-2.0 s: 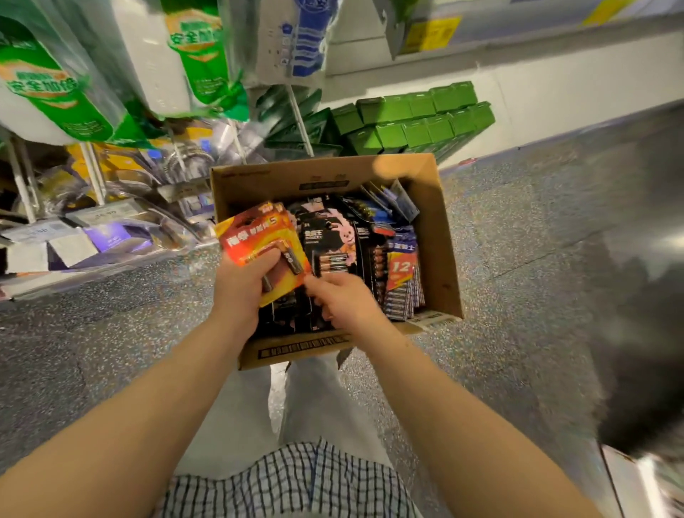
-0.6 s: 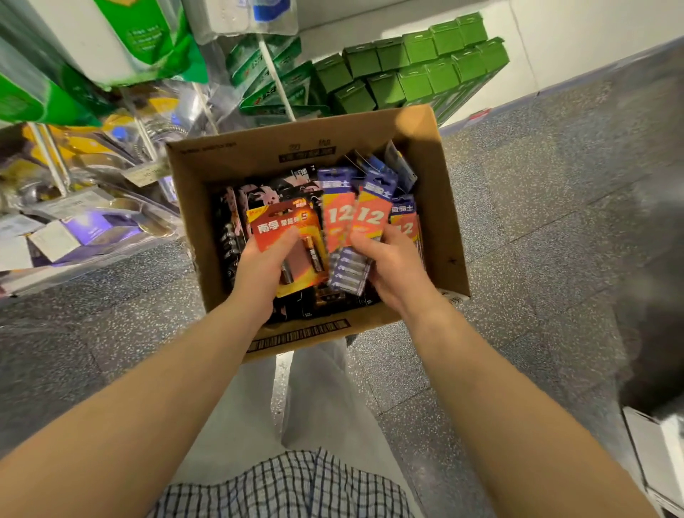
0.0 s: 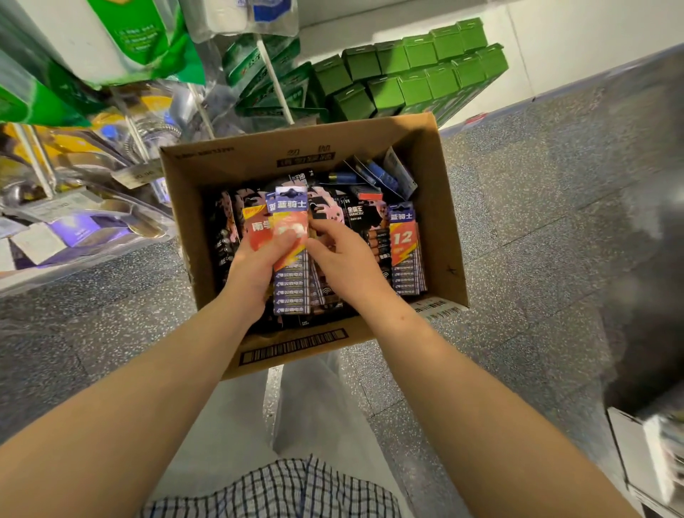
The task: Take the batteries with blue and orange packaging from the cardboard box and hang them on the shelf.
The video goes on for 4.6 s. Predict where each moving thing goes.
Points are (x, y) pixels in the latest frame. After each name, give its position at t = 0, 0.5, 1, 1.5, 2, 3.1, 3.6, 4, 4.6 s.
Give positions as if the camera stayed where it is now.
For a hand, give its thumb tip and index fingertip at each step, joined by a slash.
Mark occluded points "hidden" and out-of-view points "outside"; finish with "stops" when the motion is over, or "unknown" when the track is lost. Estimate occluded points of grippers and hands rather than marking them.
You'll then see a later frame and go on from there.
red and yellow battery pack: (258, 226) (253, 222) (218, 218) (206, 228) (150, 190) hidden hidden hidden hidden
blue and orange battery pack: (291, 250) (283, 242) (254, 238) (241, 255) (180, 233) hidden hidden hidden hidden
blue and orange battery pack: (313, 276) (304, 266) (279, 269) (269, 282) (226, 266) hidden hidden hidden hidden
blue battery pack: (377, 178) (375, 176) (337, 228) (322, 233) (327, 240) hidden hidden hidden hidden
left hand: (298, 231)/(288, 218) (289, 227)/(279, 221) (259, 220)/(250, 217) (253, 236)/(240, 227) (210, 205)/(205, 195) unknown
right hand: (302, 235)/(298, 225) (388, 172)/(373, 184) (328, 249)/(323, 258) (322, 226)/(330, 252) (315, 240)/(335, 233) unknown

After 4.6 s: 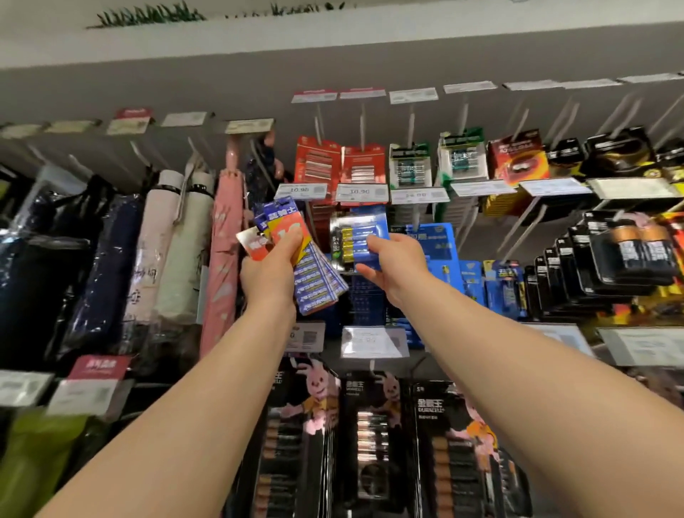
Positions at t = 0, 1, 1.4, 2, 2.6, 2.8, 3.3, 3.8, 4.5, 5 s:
red and yellow battery pack: (254, 244) (269, 260) (361, 274) outside outside outside outside outside outside outside
blue and orange battery pack: (300, 256) (316, 265) (404, 280) outside outside outside outside outside outside outside
blue and orange battery pack: (329, 272) (351, 280) (450, 296) outside outside outside outside outside outside outside
blue battery pack: (359, 235) (365, 251) (368, 251) (374, 252) stops
left hand: (301, 232)/(289, 238) (318, 241)/(300, 254) (423, 249)/(391, 267) outside outside outside outside outside outside outside
right hand: (368, 241)/(375, 237) (378, 249)/(389, 266) (463, 318)/(466, 296) outside outside outside outside outside outside outside

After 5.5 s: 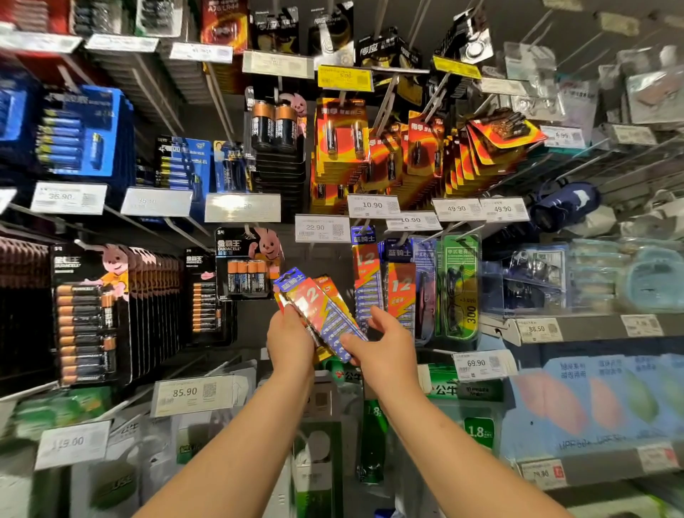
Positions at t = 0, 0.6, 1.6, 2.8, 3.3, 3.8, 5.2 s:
red and yellow battery pack: (331, 299) (317, 319) (324, 323) (405, 182) (374, 143) (344, 126) hidden
red and yellow battery pack: hidden hidden hidden (348, 187) (302, 147) (289, 151) (346, 128)
blue and orange battery pack: (322, 314) (382, 275) (401, 291) stops
left hand: (286, 302)/(309, 316) (282, 303)/(303, 317) (292, 305)/(317, 320) (342, 153)/(349, 162) (295, 105)/(298, 124) (276, 113)/(283, 127) (307, 119)/(311, 130)
right hand: (340, 333)/(369, 300) (388, 307)/(405, 291) (364, 322)/(365, 320) (424, 202)/(423, 201) (389, 146)/(394, 149) (351, 131)/(353, 139) (349, 135)/(368, 132)

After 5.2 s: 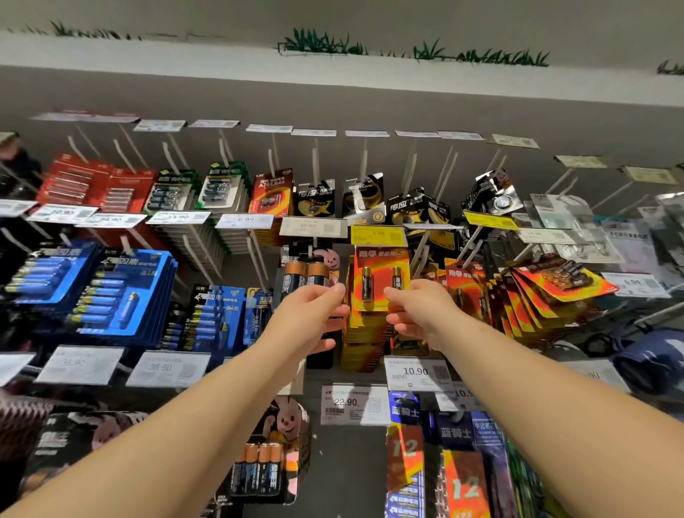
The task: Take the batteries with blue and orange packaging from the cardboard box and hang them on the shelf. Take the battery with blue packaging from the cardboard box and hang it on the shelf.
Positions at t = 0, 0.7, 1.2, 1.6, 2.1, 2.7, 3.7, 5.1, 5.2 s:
left hand: (340, 280)/(344, 291) (336, 297)/(346, 313) (409, 452)/(427, 473) outside unknown
right hand: (384, 289)/(405, 282) (386, 296)/(389, 315) (473, 483)/(490, 512) outside unknown

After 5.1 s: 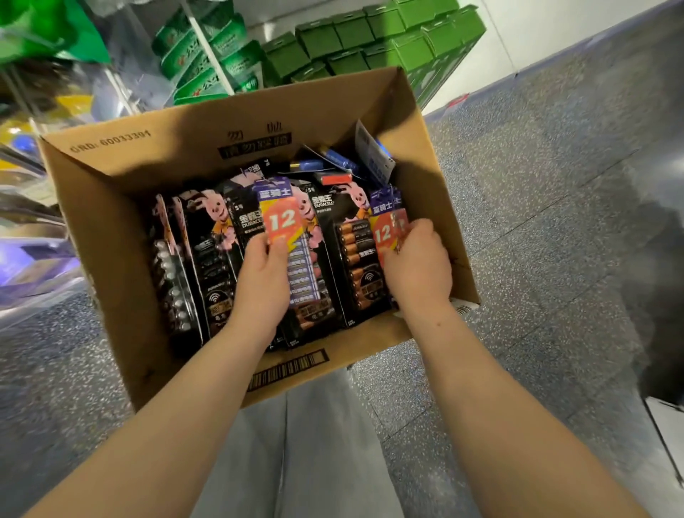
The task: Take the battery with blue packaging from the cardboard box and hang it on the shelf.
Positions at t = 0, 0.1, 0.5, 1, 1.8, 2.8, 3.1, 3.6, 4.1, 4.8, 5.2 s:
blue and orange battery pack: (287, 240) (287, 236) (291, 230) (278, 224) (276, 223) (268, 209) (274, 211) (273, 210) (270, 212) (265, 213) hidden
blue and orange battery pack: (387, 235) (384, 234) (338, 230) (308, 239) (306, 244) hidden hidden hidden hidden hidden hidden
blue and orange battery pack: hidden hidden (391, 208) (391, 208) (392, 227) (304, 235) (307, 239) (303, 242) (303, 241) (281, 227) hidden
blue and orange battery pack: hidden hidden hidden hidden hidden (399, 241) (399, 241) (392, 240) (384, 242) (302, 237) (268, 243)
left hand: (281, 229)/(293, 232) (283, 227)/(293, 228) (281, 219)/(297, 222) (304, 224)/(299, 226) (297, 240)/(300, 234) (329, 253)/(297, 228) (320, 257)/(293, 229) (318, 261)/(294, 231) (320, 264)/(292, 233) (305, 272)/(294, 231) (294, 275)/(282, 236)
right hand: (388, 241)/(408, 233) (382, 244)/(403, 238) (334, 224)/(328, 226) (384, 202)/(357, 230) (395, 249)/(403, 240) (342, 221)/(312, 240) (412, 201)/(378, 225) (382, 236)/(387, 241) (376, 233)/(390, 231) (303, 215)/(306, 198) (356, 159)/(340, 181)

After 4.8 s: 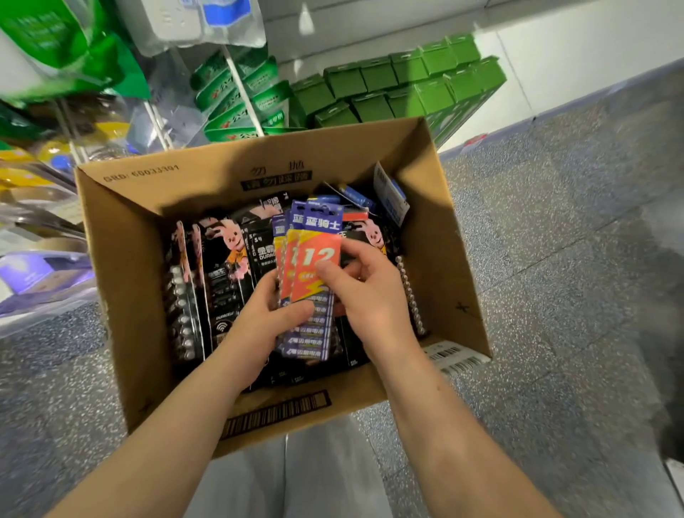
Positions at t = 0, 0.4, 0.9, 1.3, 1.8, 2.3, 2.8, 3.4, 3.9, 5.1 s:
blue and orange battery pack: (314, 280) (280, 283) (261, 294) (262, 295) (219, 229) hidden hidden hidden hidden hidden
blue and orange battery pack: (355, 216) (355, 216) (350, 222) (348, 271) (417, 151) hidden hidden hidden hidden hidden
left hand: (314, 315)/(307, 269) (303, 318)/(294, 272) (277, 320)/(275, 283) (280, 317)/(267, 276) (281, 297)/(256, 199) unknown
right hand: (317, 256)/(321, 239) (372, 203)/(355, 223) (359, 222)/(346, 236) (358, 310)/(354, 303) (408, 267)/(426, 250) unknown

